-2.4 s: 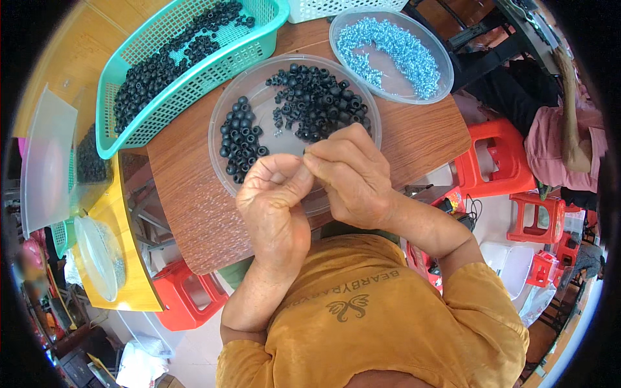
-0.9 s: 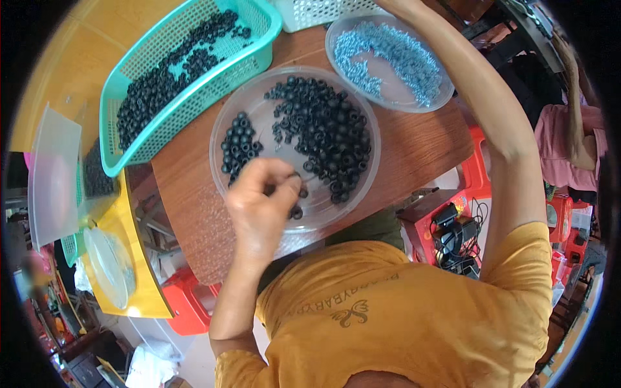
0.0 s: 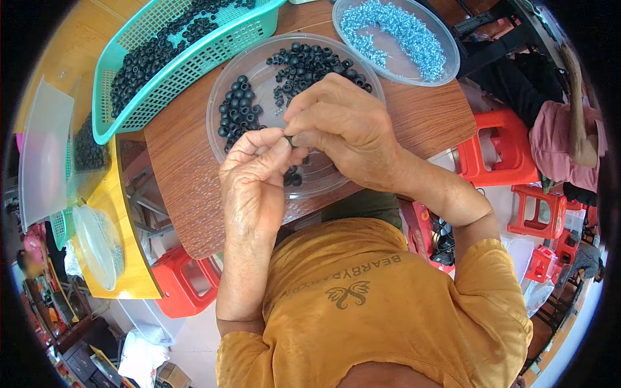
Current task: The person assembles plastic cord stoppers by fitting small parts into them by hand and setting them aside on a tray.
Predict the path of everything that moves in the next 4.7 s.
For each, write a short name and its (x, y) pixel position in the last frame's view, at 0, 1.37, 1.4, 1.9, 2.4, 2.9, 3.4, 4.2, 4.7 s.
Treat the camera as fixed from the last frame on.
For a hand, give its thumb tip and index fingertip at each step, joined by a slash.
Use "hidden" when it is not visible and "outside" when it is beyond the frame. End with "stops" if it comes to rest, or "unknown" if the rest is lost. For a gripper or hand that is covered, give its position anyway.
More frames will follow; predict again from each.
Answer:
black round cord stopper shell: (289, 141) (255, 149) (256, 149) (277, 149) (280, 149) (288, 142) (247, 134) (245, 135) (248, 142)
small metal spring: hidden (277, 116) (277, 116) (285, 151) (288, 146) (290, 142) (247, 133) (245, 133) (249, 140)
left hand: (279, 145)/(275, 133) (245, 156)/(239, 147) (246, 155)/(240, 147) (274, 157)/(259, 150) (280, 155)/(265, 148) (282, 147)/(271, 142) (235, 146)/(227, 136) (233, 148)/(225, 137) (235, 152)/(230, 142)
right hand: (301, 137)/(295, 128) (281, 119)/(280, 115) (282, 119)/(282, 114) (295, 152)/(298, 142) (292, 144)/(300, 146) (292, 132)/(302, 147) outside/(347, 342) (354, 158)/(353, 154) (330, 159)/(332, 154)

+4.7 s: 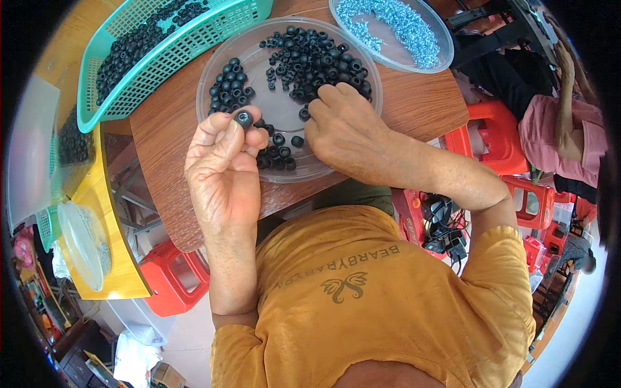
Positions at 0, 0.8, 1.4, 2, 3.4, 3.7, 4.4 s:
black round cord stopper shell: (244, 119) (290, 121) (297, 127) (307, 128) (298, 122) stops
small metal spring: (244, 117) (291, 120) (299, 126) (309, 127) hidden hidden hidden
left hand: (229, 129)/(224, 119) (278, 127)/(268, 120) (284, 133)/(272, 126) (294, 134)/(281, 125) (295, 130)/(277, 126) (294, 131)/(276, 128) (290, 130)/(272, 124)
right hand: (325, 142)/(328, 136) (319, 119)/(314, 107) (315, 123)/(319, 112) (323, 118)/(317, 111) (312, 118)/(311, 120) (314, 115)/(315, 115) (317, 133)/(321, 117)

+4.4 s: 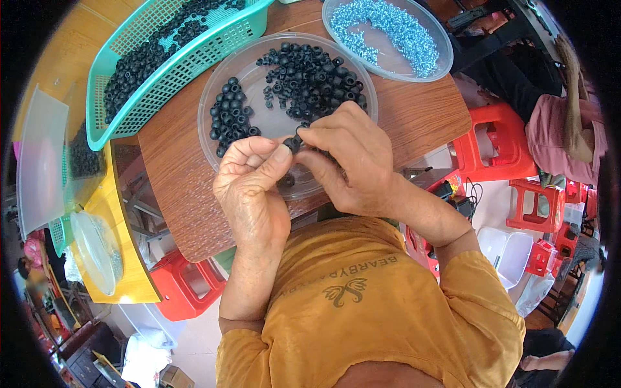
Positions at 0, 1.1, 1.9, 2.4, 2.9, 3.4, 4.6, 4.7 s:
black round cord stopper shell: (291, 145) (311, 138) hidden hidden hidden hidden hidden hidden
black round cord stopper shell: hidden hidden hidden hidden (287, 141) (287, 146) (303, 151) (303, 151)
left hand: (283, 152)/(265, 147) (303, 142)/(295, 133) (257, 73)/(264, 57) (294, 164)/(298, 152) (284, 141)/(278, 132) (280, 150)/(272, 139) (293, 153)/(288, 142) (294, 153)/(289, 143)
right hand: (309, 153)/(311, 139) (335, 156)/(341, 150) outside (359, 21)/(357, 20) (323, 122)/(320, 113) (304, 143)/(303, 136) (382, 46)/(387, 53) (381, 46)/(385, 54)

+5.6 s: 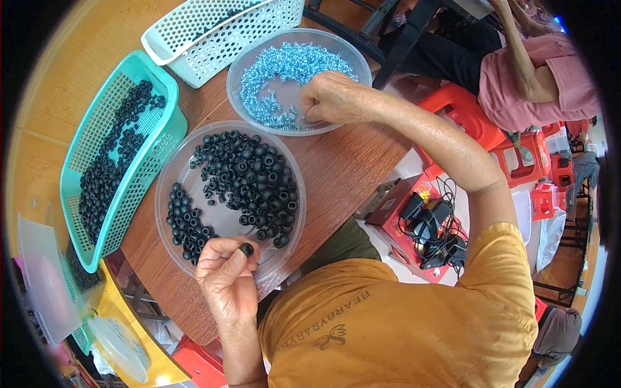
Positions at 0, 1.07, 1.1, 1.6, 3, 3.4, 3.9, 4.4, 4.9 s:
black round cord stopper shell: (246, 249) (238, 236) (236, 237) (237, 247) (211, 250) (218, 250) (219, 255) (225, 248) (233, 245)
small metal spring: hidden (237, 237) (236, 238) hidden (212, 249) hidden hidden hidden hidden
small black plastic plunger: hidden hidden hidden hidden (209, 238) (216, 251) (224, 254) (224, 241) hidden
left hand: (240, 255)/(233, 247) (232, 245)/(224, 237) (232, 246)/(223, 237) (238, 255)/(224, 246) (208, 259)/(199, 250) (215, 258)/(204, 248) (218, 258)/(208, 249) (221, 255)/(213, 244) (223, 253)/(219, 242)
right hand: (315, 115)/(324, 114) (249, 240)/(248, 226) (249, 241)/(247, 228) (248, 250)/(244, 237) (220, 240)/(211, 234) (227, 253)/(213, 249) (233, 254)/(221, 254) (235, 242)/(223, 237) (244, 249)/(230, 241)

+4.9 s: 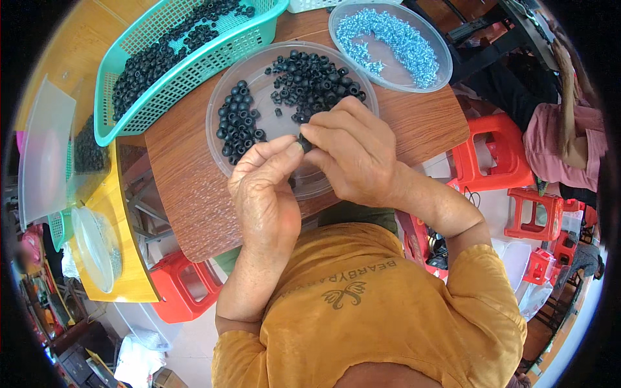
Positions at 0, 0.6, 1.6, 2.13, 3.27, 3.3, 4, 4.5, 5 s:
small metal spring: hidden hidden hidden hidden (392, 92) (389, 94) (360, 133) (338, 176) (354, 165)
left hand: (285, 150)/(285, 139) (306, 150)/(304, 137) (286, 144)/(279, 142) (287, 139)/(281, 132) (281, 96)/(283, 82) (282, 96)/(283, 83) (298, 114)/(296, 100) (326, 169)/(320, 160) (297, 150)/(308, 136)
right hand: (312, 153)/(311, 133) (345, 122)/(347, 106) (403, 29)/(400, 26) (395, 86)/(395, 84) (400, 100)/(401, 96) (398, 103)/(399, 100) (365, 141)/(368, 138) (345, 181)/(354, 177) (361, 170)/(368, 162)

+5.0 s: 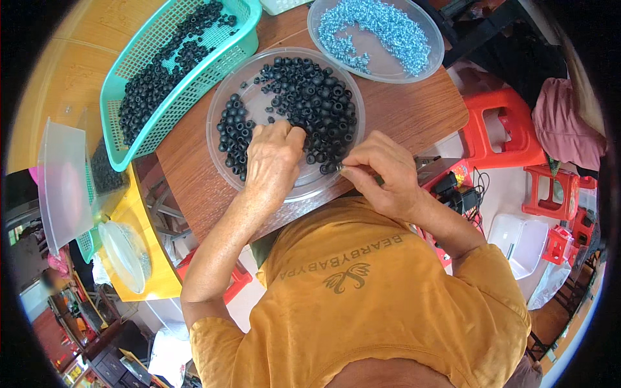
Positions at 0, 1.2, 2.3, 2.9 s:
small metal spring: (340, 167) (287, 149) (266, 146) (244, 148)
black round cord stopper shell: hidden (277, 149) (265, 148) (243, 150)
left hand: (292, 153)/(299, 140) (269, 155)/(270, 141) (257, 156)/(254, 141) (237, 158)/(234, 146)
right hand: (348, 170)/(352, 163) (297, 154)/(303, 148) (281, 137)/(266, 125) (247, 93)/(246, 89)

